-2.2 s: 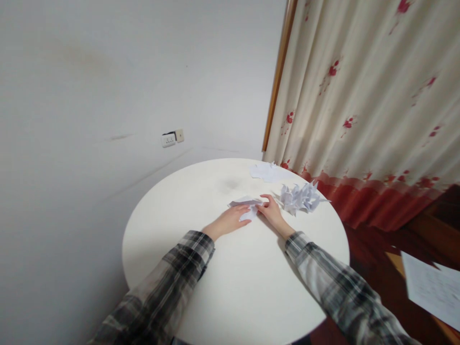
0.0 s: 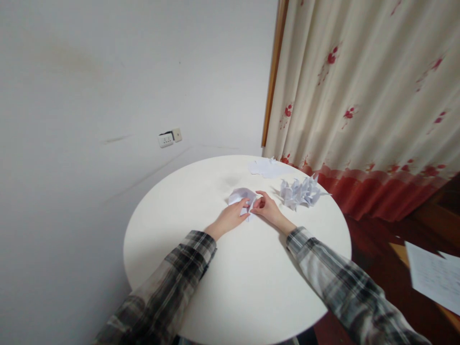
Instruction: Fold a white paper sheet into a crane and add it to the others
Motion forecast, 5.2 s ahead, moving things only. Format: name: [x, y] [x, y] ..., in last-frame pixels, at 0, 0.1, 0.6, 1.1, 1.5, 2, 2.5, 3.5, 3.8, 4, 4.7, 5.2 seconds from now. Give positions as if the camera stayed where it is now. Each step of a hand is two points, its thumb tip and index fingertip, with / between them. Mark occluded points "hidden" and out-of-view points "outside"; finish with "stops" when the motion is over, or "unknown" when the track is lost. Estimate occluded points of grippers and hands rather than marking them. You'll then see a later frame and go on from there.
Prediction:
partly folded white paper: [247, 198] [247, 199] [247, 200] [248, 200] [249, 201] [249, 200] [250, 203] [249, 201] [249, 203] [248, 202] [246, 202] [244, 209]
left hand: [248, 214]/[251, 201] [248, 214]/[251, 201] [247, 213]/[251, 203] [249, 212]/[251, 202] [248, 212]/[251, 202] [248, 213]/[251, 202] [250, 214]/[252, 204] [252, 210]/[249, 204] [254, 207]/[245, 199] [252, 204]/[244, 197] [249, 200]/[243, 201] [245, 200]/[243, 202]
right hand: [251, 211]/[255, 194] [251, 212]/[254, 194] [252, 210]/[254, 195] [251, 211]/[254, 196] [250, 210]/[254, 196] [252, 208]/[255, 196] [251, 212]/[255, 196] [250, 211]/[250, 194] [248, 211]/[246, 193] [246, 214]/[249, 191] [244, 216]/[248, 192] [244, 218]/[249, 193]

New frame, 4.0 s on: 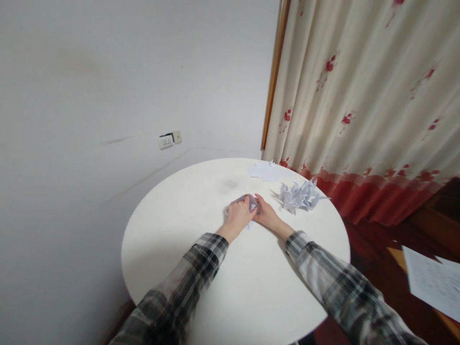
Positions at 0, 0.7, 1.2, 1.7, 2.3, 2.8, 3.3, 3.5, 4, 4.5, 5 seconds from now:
left hand: [256, 207]/[248, 201] [253, 204]/[247, 204] [249, 203]/[246, 206] [249, 206]/[249, 207] [249, 207]/[251, 208] [250, 206]/[252, 206] [249, 216]/[251, 211] [250, 217]/[252, 214] [255, 219]/[257, 216] [258, 218]/[259, 220] [257, 220]/[255, 226]
right hand: [249, 217]/[253, 194] [248, 219]/[252, 195] [247, 221]/[252, 197] [250, 218]/[252, 198] [252, 217]/[253, 199] [249, 221]/[252, 200] [253, 214]/[256, 198] [254, 214]/[257, 198] [258, 209]/[260, 196] [260, 207]/[261, 197] [264, 211]/[254, 200]

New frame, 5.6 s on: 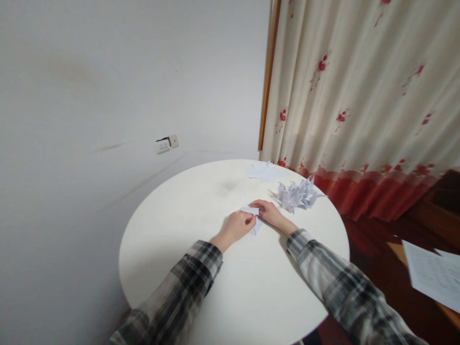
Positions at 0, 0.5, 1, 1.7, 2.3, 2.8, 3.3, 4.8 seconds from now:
partly folded white paper: [253, 214] [252, 217] [253, 216] [252, 219] [250, 223] stops
left hand: [254, 218]/[252, 226] [248, 213]/[248, 202] [248, 215]/[249, 201] [254, 214]/[253, 208] [252, 212]/[254, 209] [250, 213]/[254, 211] [247, 209]/[249, 208] [248, 207]/[248, 209]
right hand: [262, 213]/[250, 207] [256, 213]/[253, 210] [256, 211]/[259, 214] [255, 213]/[253, 212] [252, 214]/[252, 215] [251, 213]/[253, 216] [252, 209]/[250, 212] [251, 210]/[250, 211]

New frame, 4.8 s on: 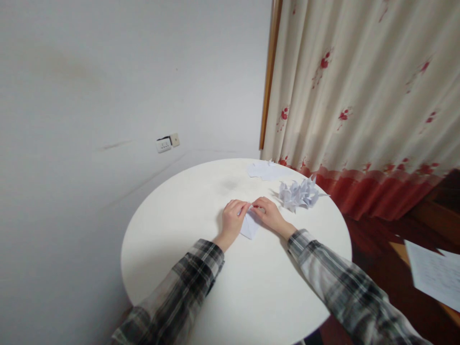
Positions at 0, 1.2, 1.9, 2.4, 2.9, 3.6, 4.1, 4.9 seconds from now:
partly folded white paper: [249, 222] [249, 217] [250, 218] [249, 213] [250, 218] [250, 214] [250, 218] [249, 212]
left hand: [249, 206]/[249, 208] [244, 204]/[245, 205] [240, 209]/[245, 206] [240, 208]/[239, 201] [242, 209]/[242, 207] [244, 212]/[239, 204] [243, 211]/[240, 203] [245, 213]/[239, 199]

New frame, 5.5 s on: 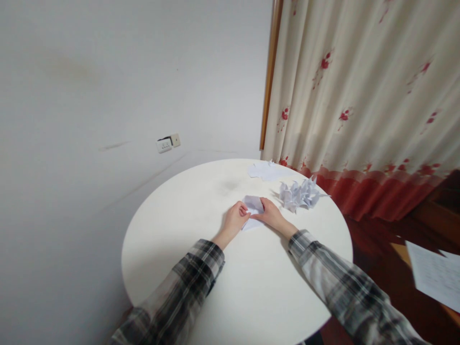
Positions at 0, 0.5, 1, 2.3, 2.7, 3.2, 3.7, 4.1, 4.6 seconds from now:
left hand: [249, 214]/[247, 211] [247, 209]/[249, 214] [248, 211]/[250, 213] [256, 223]/[253, 213] [257, 224]/[253, 210] [257, 224]/[256, 213] stops
right hand: [251, 216]/[255, 203] [253, 216]/[256, 202] [264, 207]/[262, 206] [257, 211]/[257, 211] stops

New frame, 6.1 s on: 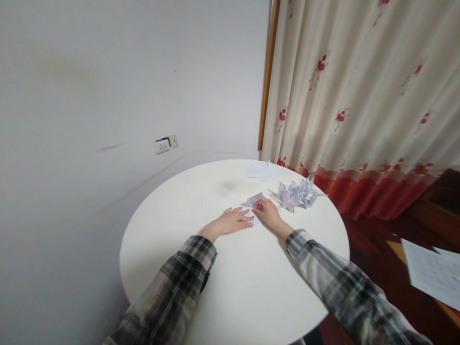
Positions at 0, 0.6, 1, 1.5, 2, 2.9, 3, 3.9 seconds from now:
partly folded white paper: [252, 209] [251, 210] [249, 210] [247, 217] stops
left hand: [252, 226]/[254, 221] [249, 231]/[251, 228] [250, 231]/[247, 236] [242, 216]/[238, 208] [244, 216]/[243, 210] [244, 218]/[245, 213] [244, 218]/[245, 213] [241, 214]/[244, 215]
right hand: [254, 210]/[255, 210] [253, 210]/[255, 210] [253, 209]/[255, 209] [248, 217]/[250, 216] [249, 215]/[246, 215] [249, 216]/[248, 214] stops

